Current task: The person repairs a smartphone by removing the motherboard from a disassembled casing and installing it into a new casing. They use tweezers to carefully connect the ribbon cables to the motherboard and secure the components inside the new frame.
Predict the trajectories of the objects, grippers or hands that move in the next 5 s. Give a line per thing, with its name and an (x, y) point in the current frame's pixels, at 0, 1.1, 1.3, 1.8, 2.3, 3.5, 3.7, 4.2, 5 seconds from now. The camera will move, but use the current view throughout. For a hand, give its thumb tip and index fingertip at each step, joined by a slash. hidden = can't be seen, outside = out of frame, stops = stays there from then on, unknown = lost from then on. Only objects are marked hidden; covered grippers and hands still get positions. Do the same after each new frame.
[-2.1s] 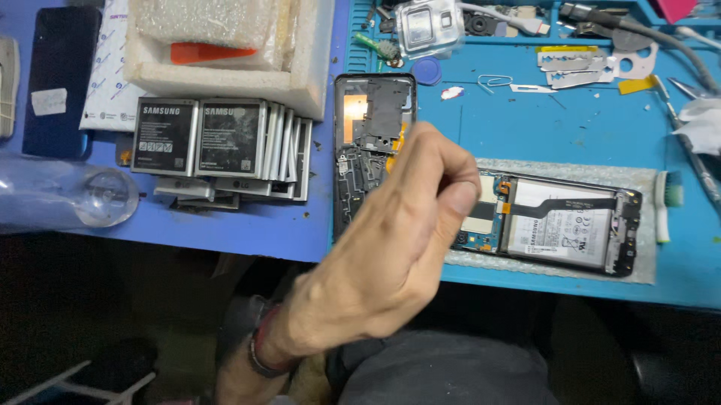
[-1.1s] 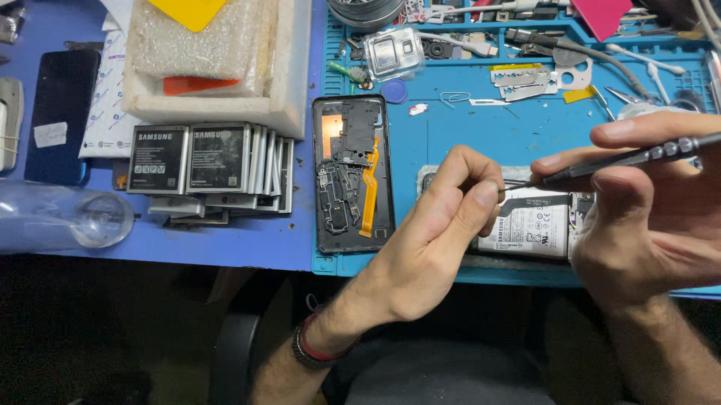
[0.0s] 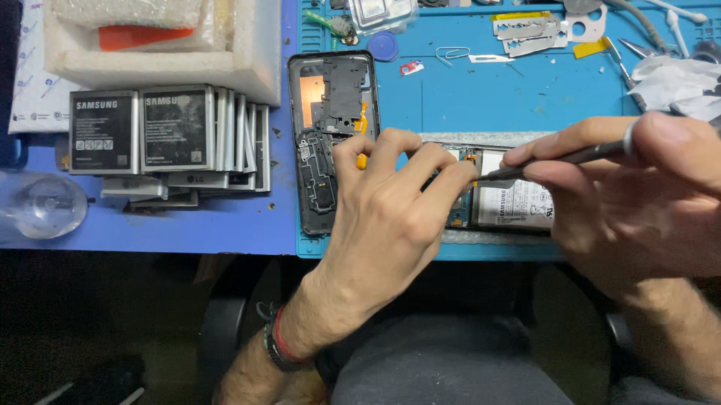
dark precision screwdriver: (569, 158) (541, 150) (541, 150) (536, 151) (524, 145) (522, 131) (533, 137) (669, 127) (680, 125)
left hand: (450, 169)/(465, 175) (425, 184)/(467, 171) (429, 183)/(467, 173) (448, 221)/(452, 173) (447, 235)/(455, 173) (447, 237)/(455, 170) (449, 239)/(456, 173) (477, 224)/(456, 157) (491, 223)/(455, 151)
right hand: (537, 150)/(551, 153) (519, 141)/(602, 105) (513, 148)/(603, 111) (525, 138)/(551, 147) (535, 134)/(574, 99) (508, 142)/(585, 103) (497, 155)/(600, 105) (656, 122)/(653, 103) (485, 183)/(473, 160)

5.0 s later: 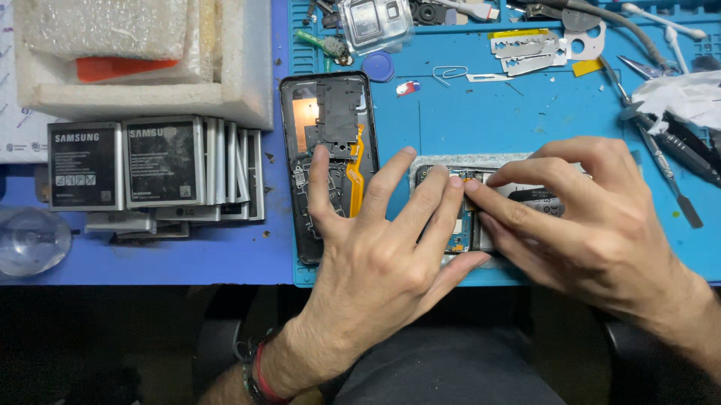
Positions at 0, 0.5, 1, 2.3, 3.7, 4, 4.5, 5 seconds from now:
left hand: (490, 252)/(452, 180) (482, 258)/(447, 182) (476, 256)/(446, 185) (484, 245)/(463, 170) (468, 240)/(454, 172) (466, 242)/(452, 178) (469, 242)/(457, 177) (461, 248)/(467, 168)
right hand: (484, 210)/(471, 188) (486, 230)/(472, 196) (509, 232)/(469, 191) (538, 219)/(525, 193) (539, 215)/(523, 192) stops

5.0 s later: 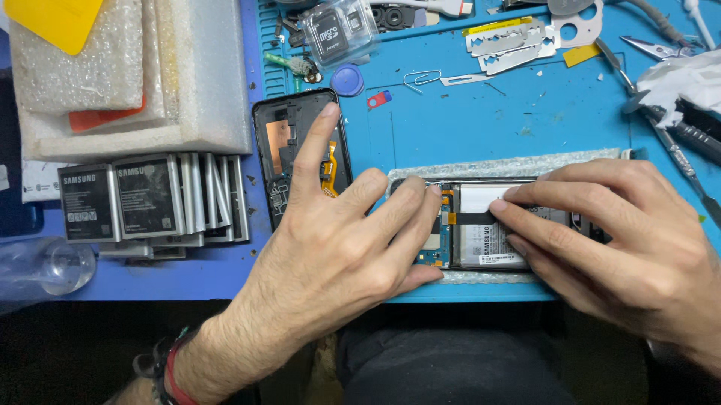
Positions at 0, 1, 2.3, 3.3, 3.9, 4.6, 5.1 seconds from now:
left hand: (439, 262)/(431, 184) (421, 259)/(380, 196) (427, 272)/(406, 183) (436, 264)/(386, 194) (424, 281)/(387, 192) (426, 279)/(387, 199) (425, 278)/(394, 185)
right hand: (516, 230)/(497, 205) (512, 232)/(495, 203) (452, 225)/(438, 182) stops

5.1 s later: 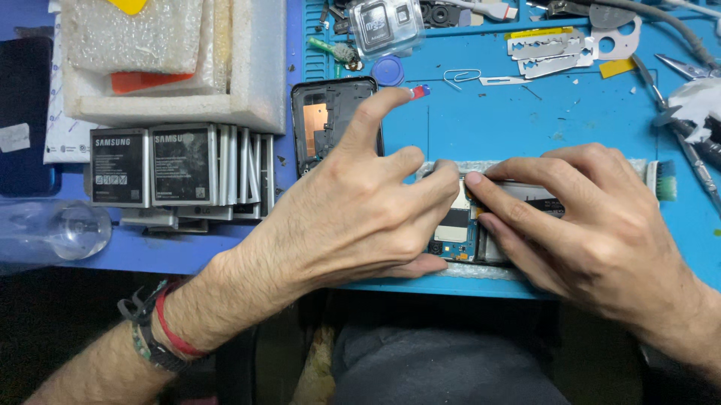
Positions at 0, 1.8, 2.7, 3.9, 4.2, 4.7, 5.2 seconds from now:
small blue charging circuit board: hidden hidden hidden hidden (308, 146) (323, 167) (334, 168)
left hand: (446, 269)/(429, 173) (323, 245)/(302, 196) (344, 176)/(363, 67) (253, 168)/(273, 203) (233, 175)/(262, 216) (257, 183)/(271, 225) (284, 182)/(293, 197)
right hand: (486, 216)/(471, 176) (680, 190)/(683, 162) (670, 190)/(669, 168) (665, 206)/(671, 173) (665, 206)/(672, 176) (554, 255)/(545, 246) (359, 279)/(329, 253)

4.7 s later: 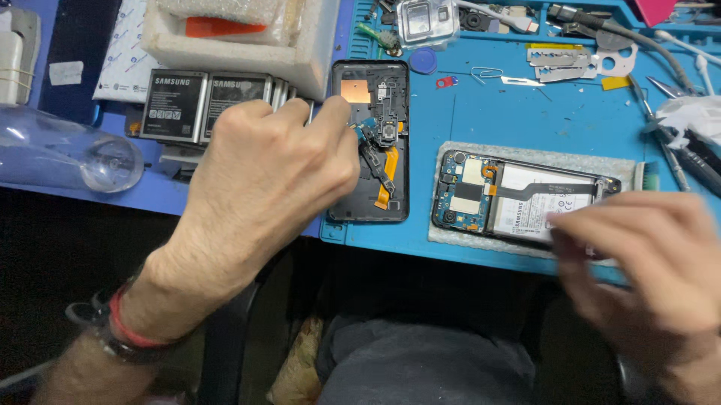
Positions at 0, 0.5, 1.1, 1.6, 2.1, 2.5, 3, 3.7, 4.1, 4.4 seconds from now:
orange ribbon cable: (390, 169) (390, 164) (387, 160) (384, 158) (376, 164) (381, 159) (389, 165) (389, 165) (389, 165) (408, 163)
small blue charging circuit board: (366, 129) (377, 132) (365, 129) (368, 128) (362, 122) (366, 130) (376, 138) (508, 133) stops
wide black plastic motherboard cover: (388, 99) (388, 99) (392, 86) (378, 81) stops
black plastic speaker module: (386, 130) (386, 130) (388, 110) (377, 109) stops
narrow black plastic bracket: (377, 169) (373, 165) (366, 140) (362, 148) stops
left hand: (307, 133)/(314, 172) (328, 139)/(333, 155) (308, 134)/(317, 161) (318, 132)/(321, 153) (312, 127)/(316, 148) (313, 131)/(319, 156) (321, 139)/(326, 165) (420, 146)/(378, 143) (402, 216)/(408, 190) (393, 198)/(415, 201)
right hand: (560, 228)/(554, 216) (388, 229)/(362, 205) (380, 210)/(380, 198) (391, 191)/(368, 187) (409, 190)/(384, 178) (413, 217)/(382, 196) (407, 205)/(393, 202) (530, 135)/(520, 120) (540, 144)/(546, 121) (594, 152)/(601, 130)

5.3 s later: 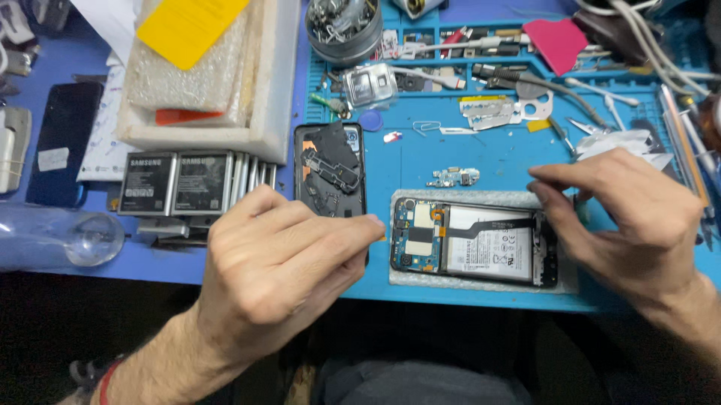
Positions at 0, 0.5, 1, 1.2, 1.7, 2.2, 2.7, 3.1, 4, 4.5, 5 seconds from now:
orange ribbon cable: (381, 237) (474, 244) (546, 177) (550, 160) (523, 203) (488, 259) (441, 256) (431, 247) (426, 235) stops
left hand: (363, 232)/(372, 228) (444, 261)/(459, 233) (465, 198)/(466, 200) (441, 148)/(461, 139) (465, 181)/(464, 190) (447, 275)/(452, 255) (437, 268)/(439, 257) (415, 276)/(408, 243) (426, 270)/(417, 254) (444, 283)/(428, 250) (437, 269)/(429, 248)
right hand: (538, 179)/(537, 172) (451, 236)/(447, 231) (520, 186)/(518, 186) (554, 161)/(556, 171) (583, 211)/(533, 191) (483, 284)/(477, 251) (470, 273)/(466, 257) (481, 263)/(456, 255) (468, 259)/(451, 243) stops

